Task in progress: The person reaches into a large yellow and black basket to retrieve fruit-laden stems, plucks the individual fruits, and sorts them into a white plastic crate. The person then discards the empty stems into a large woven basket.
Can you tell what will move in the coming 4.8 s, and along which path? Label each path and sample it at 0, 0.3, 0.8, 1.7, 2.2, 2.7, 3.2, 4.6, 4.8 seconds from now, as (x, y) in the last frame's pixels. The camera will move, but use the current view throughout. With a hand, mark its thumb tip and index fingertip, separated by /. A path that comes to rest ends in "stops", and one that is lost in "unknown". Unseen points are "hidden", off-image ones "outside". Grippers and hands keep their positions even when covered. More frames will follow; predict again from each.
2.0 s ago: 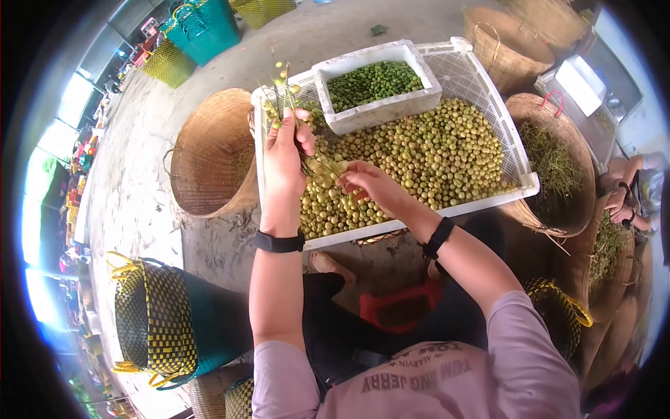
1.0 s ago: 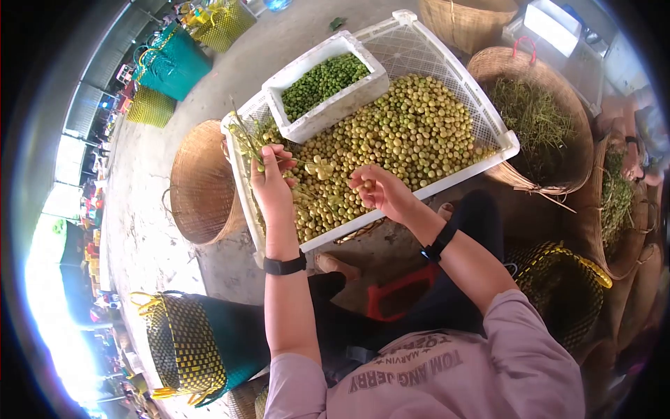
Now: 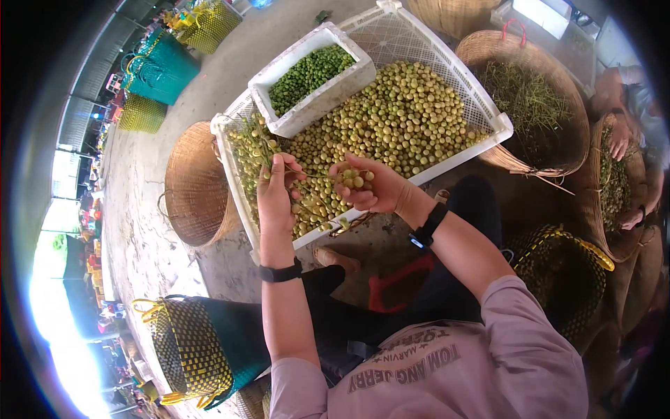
bunch of fruit-laden stems: (281, 173) (282, 172) (267, 170) (260, 179) (260, 184) (270, 179) (264, 182) (281, 167) (281, 174)
handful of yellow-green fruits: (354, 179) (350, 170) (348, 180) (349, 194) hidden hidden hidden hidden hidden
left hand: (277, 156)/(290, 162) (283, 157)/(295, 161) (265, 155)/(279, 156) (254, 164)/(267, 164) (249, 171)/(261, 170) (264, 162)/(278, 159) (260, 165)/(273, 162) (281, 151)/(292, 153) (279, 154)/(289, 161)
right hand: (349, 154)/(336, 175) (347, 153)/(340, 165) (345, 153)/(333, 170) (340, 173)/(332, 180) (368, 122)/(365, 128) (329, 176)/(322, 173) (351, 159)/(347, 159) (343, 177)/(343, 187) (352, 161)/(349, 176)

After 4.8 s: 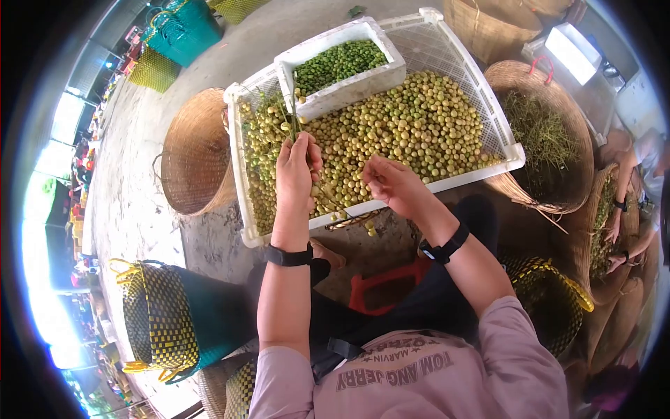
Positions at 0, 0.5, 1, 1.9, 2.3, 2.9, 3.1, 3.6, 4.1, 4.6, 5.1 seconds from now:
bunch of fruit-laden stems: (300, 155) (328, 177) (323, 182) (324, 188) (328, 179) (344, 179) (340, 175) (337, 179) (347, 204) (345, 220) (352, 233)
left hand: (303, 134)/(312, 144) (332, 151)/(334, 169) (332, 159)/(331, 176) (334, 168)/(333, 183) (334, 159)/(342, 168) (352, 156)/(353, 169) (350, 157)/(354, 168) (347, 162)/(350, 167) (352, 182)/(357, 199) (354, 200)/(354, 219) (365, 220)/(362, 243)
right hand: (375, 158)/(368, 172) (361, 124)/(347, 133) (384, 111)/(364, 121) (402, 108)/(392, 109) (393, 117)/(383, 122) (366, 146)/(359, 155) (371, 143)/(363, 152) (372, 145)/(367, 154) (360, 157)/(347, 165) (363, 160)/(352, 179) (376, 149)/(358, 165)

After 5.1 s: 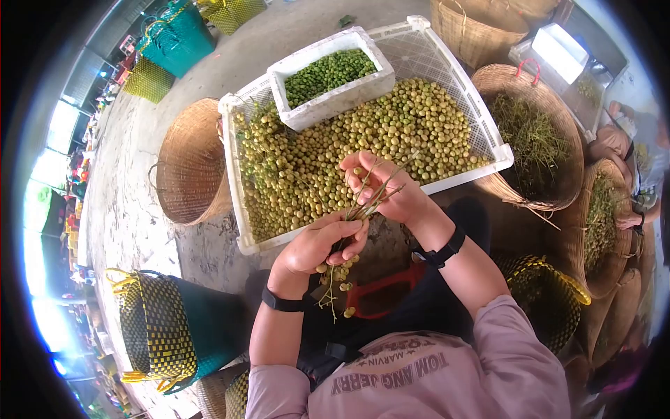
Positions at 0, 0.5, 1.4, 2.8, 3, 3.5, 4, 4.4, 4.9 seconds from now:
bunch of fruit-laden stems: (345, 233) (325, 244) (352, 236) (320, 226) (305, 191) (294, 139) (294, 125) (253, 153) (271, 175)
left hand: (357, 219)/(355, 242) (332, 218)/(338, 232) (344, 218)/(370, 226) (296, 198)/(308, 204) (280, 170)/(289, 174) (278, 132)/(288, 131) (297, 118)/(312, 123) (232, 141)/(245, 141) (256, 158)/(262, 159)
right hand: (366, 152)/(349, 169) (392, 138)/(367, 144) (357, 203)/(347, 212) (348, 221)/(351, 203) (335, 223)/(336, 194) (338, 123)/(334, 125) (352, 123)/(348, 120) (376, 121)/(374, 123) (379, 133)/(372, 130)

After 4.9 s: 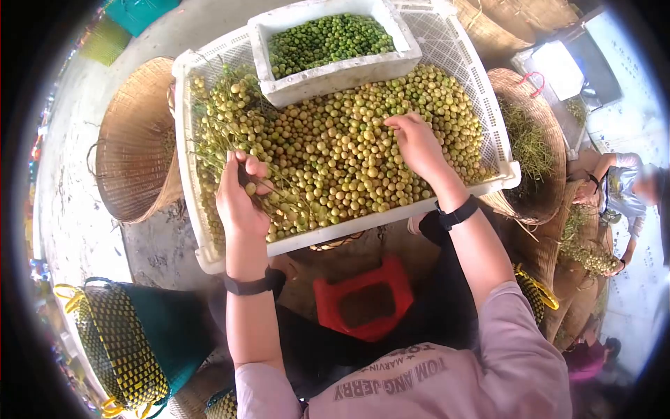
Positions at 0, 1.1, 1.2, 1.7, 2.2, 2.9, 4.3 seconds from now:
bunch of fruit-laden stems: (253, 182) (259, 171) (259, 170) (248, 174) (251, 175) hidden (258, 173)
right hand: (399, 132)/(389, 124) (363, 201)/(362, 199) (360, 201)/(361, 199) (366, 199)/(364, 197) (360, 208)/(363, 207) (372, 180)/(374, 183) (372, 196)/(374, 188)

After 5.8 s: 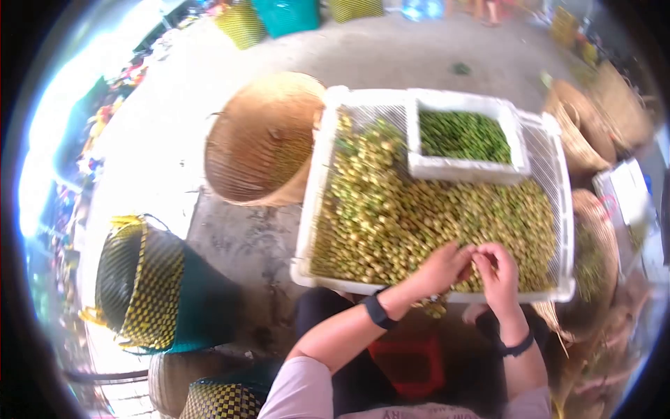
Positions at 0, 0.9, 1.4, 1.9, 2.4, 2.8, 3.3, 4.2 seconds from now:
bunch of fruit-laden stems: (445, 278) (426, 232) (425, 226) (427, 225) (424, 229) (427, 222) (423, 223) (404, 222)
left hand: (473, 245)/(466, 271) (432, 209)/(442, 220) (425, 204)/(432, 215) (431, 208)/(436, 217) (422, 202)/(428, 208) (425, 203)/(433, 218) (420, 203)/(430, 219) (387, 188)/(395, 195)
right hand: (476, 255)/(480, 252) (486, 238)/(487, 231) (450, 248)/(440, 248) (449, 240)/(450, 242) (454, 246)/(451, 242) (450, 241)/(444, 243) (471, 229)/(460, 229) (465, 240)/(446, 249)

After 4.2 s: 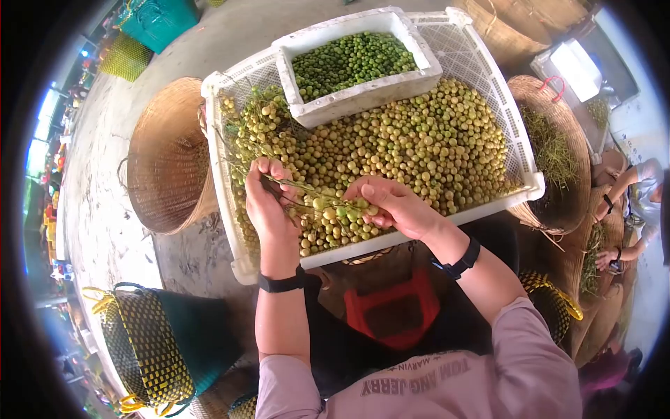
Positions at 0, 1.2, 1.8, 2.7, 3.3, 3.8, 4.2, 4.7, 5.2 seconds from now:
bunch of fruit-laden stems: (290, 192) (273, 187) (289, 189) (289, 184) (311, 191) (293, 186) (289, 186) (276, 184) (278, 185)
left hand: (256, 165)/(265, 168) (240, 174)/(255, 174) (266, 171)/(280, 172) (260, 172)/(274, 172) (286, 168)/(302, 173) (265, 172)/(278, 172) (259, 171)/(269, 171) (248, 172)/(257, 172) (252, 172)/(260, 173)
right hand: (367, 183)/(351, 200) (399, 149)/(379, 157) (355, 176)/(342, 176) (372, 174)/(357, 177) (360, 187)/(344, 197) (377, 169)/(363, 172) (391, 152)/(378, 166) (375, 172)/(364, 188) (358, 189)/(353, 193)

